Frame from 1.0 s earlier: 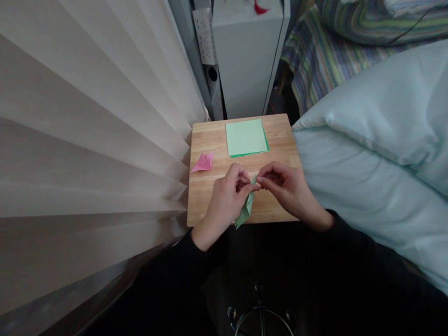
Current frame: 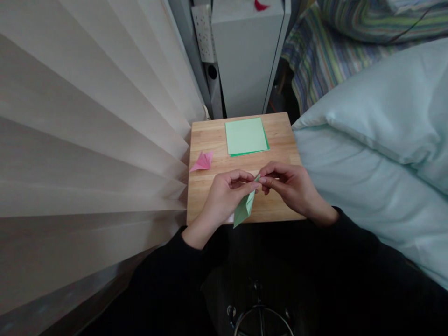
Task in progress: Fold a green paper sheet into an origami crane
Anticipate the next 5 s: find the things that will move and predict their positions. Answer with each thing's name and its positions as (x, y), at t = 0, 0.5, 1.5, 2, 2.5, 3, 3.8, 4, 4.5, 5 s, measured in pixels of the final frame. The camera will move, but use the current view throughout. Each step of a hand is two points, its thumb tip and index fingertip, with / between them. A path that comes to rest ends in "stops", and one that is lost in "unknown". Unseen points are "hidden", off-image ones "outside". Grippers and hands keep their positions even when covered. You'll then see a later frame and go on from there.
light green folded origami paper: (246, 203) (243, 208) (247, 206) (245, 201) (245, 202) (247, 200) (257, 196) (257, 197) (256, 194) (255, 193)
left hand: (265, 184)/(257, 184) (260, 183)/(257, 189) (259, 185)/(259, 188) (265, 188)/(259, 188) (267, 187)/(261, 189) (264, 186)/(261, 188) (252, 171)/(245, 171) (252, 171)/(245, 174) (249, 170)/(243, 174) (244, 165)/(241, 171)
right hand: (257, 179)/(260, 182) (258, 185)/(261, 186) (256, 184)/(262, 184) (259, 176)/(264, 185) (255, 184)/(261, 186) (260, 171)/(264, 185) (249, 182)/(251, 191) stops

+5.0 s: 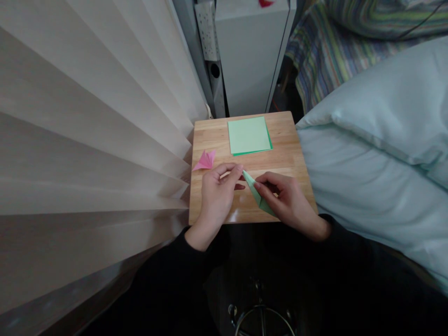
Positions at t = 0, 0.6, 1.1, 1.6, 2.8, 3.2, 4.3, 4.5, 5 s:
light green folded origami paper: (258, 193) (256, 187) (257, 189) (254, 188) (247, 196) (251, 194) (248, 189) (247, 195) (245, 194)
left hand: (247, 164)/(244, 171) (256, 173)/(247, 169) (261, 175)/(253, 184) (254, 172)/(246, 183) (256, 180)/(256, 191) (264, 188)/(257, 174) (263, 186)/(261, 189) (262, 186)/(261, 189) (254, 196)/(261, 201)
right hand: (253, 185)/(252, 193) (253, 181)/(256, 190) (254, 182)/(263, 192) (253, 183)/(259, 191) (258, 177)/(259, 181) (259, 177)/(267, 170) (262, 173)/(264, 187) (261, 178)/(262, 184) (262, 196)/(262, 198)

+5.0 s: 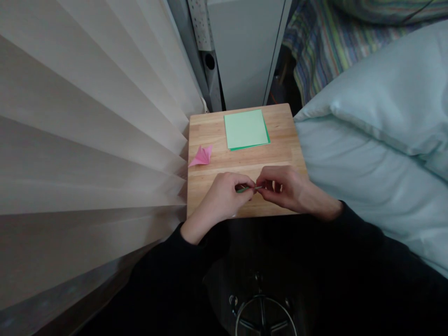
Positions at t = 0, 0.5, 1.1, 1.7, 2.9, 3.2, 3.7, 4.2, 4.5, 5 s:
light green folded origami paper: (243, 189) (244, 194) (237, 205) (241, 203) (244, 201) (249, 149) (237, 154) (236, 163) (251, 169) (254, 179)
left hand: (252, 191)/(258, 196) (251, 197)/(256, 202) (258, 194)/(258, 196) (258, 191)/(256, 184) (261, 199)/(256, 209) (227, 147)/(238, 153) (245, 157)/(255, 164) (240, 160)/(246, 170) (253, 170)/(253, 186) (257, 181)/(256, 194)
right hand: (259, 190)/(259, 193) (264, 196)/(264, 199) (260, 189)/(262, 193) (255, 187)/(257, 188) (259, 194)/(266, 200) (266, 161)/(270, 171) (242, 181)/(245, 193) (250, 172)/(252, 178) (251, 173)/(257, 178) (257, 176)/(258, 166)

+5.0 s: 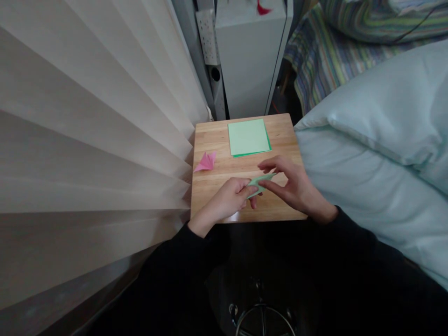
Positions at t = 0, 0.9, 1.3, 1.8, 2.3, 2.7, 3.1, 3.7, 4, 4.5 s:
light green folded origami paper: (255, 185) (259, 202) (254, 176) (253, 176) (255, 182) (255, 187) (256, 190) stops
left hand: (259, 187)/(257, 199) (263, 198)/(260, 215) (258, 178)/(257, 183) (261, 176)/(257, 179) (256, 185)/(253, 181) (257, 186)/(253, 179) (257, 187)/(255, 185) (262, 184)/(257, 185) (261, 188)/(260, 189) (260, 186)/(261, 188)
right hand: (259, 181)/(260, 172) (256, 190)/(261, 198) (266, 167)/(267, 176) (257, 176)/(263, 190) (258, 179)/(259, 173) (259, 182)/(259, 180) (259, 184)/(261, 185) (259, 184)/(264, 184) (259, 184)/(265, 176) (259, 181)/(265, 179)

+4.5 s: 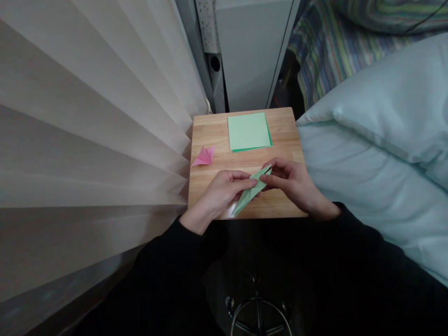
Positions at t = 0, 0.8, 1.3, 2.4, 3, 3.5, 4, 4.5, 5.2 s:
light green folded origami paper: (253, 189) (254, 188) (257, 191) (256, 170) (260, 175) (264, 179) (264, 176) stops
left hand: (259, 182)/(261, 184) (263, 181)/(259, 183) (265, 186)/(261, 187) (254, 167)/(248, 172) (253, 173)/(249, 167) (253, 174)/(248, 174) (254, 178)/(250, 177) (256, 178)/(250, 178) (254, 175)/(248, 170)
right hand: (259, 177)/(265, 175) (256, 179)/(265, 169) (262, 168)/(267, 170) (253, 178)/(262, 183) (259, 172)/(261, 183) (252, 184)/(257, 180) (255, 179)/(260, 184) (256, 181)/(260, 184) (253, 177)/(257, 183)

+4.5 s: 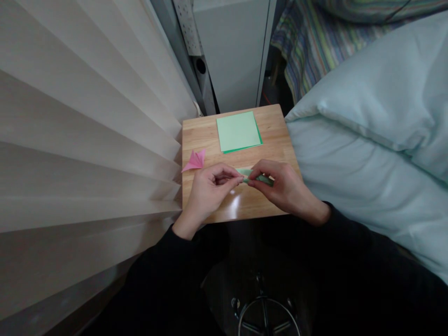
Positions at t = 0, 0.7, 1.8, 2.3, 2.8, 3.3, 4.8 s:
light green folded origami paper: (255, 177) (252, 176) (248, 178) (240, 198) (243, 202) (245, 196) (243, 196)
left hand: (246, 179)/(240, 179) (244, 176)/(237, 172) (245, 171)/(242, 171) (251, 177)/(249, 181) (254, 181)/(254, 181) (257, 182)/(255, 181) (258, 183)/(253, 180)
right hand: (246, 181)/(251, 184) (242, 178)/(248, 184) (244, 178)/(245, 177) (246, 176)/(249, 179) (250, 177)/(253, 179) (251, 172)/(256, 175) (246, 177)/(253, 166)

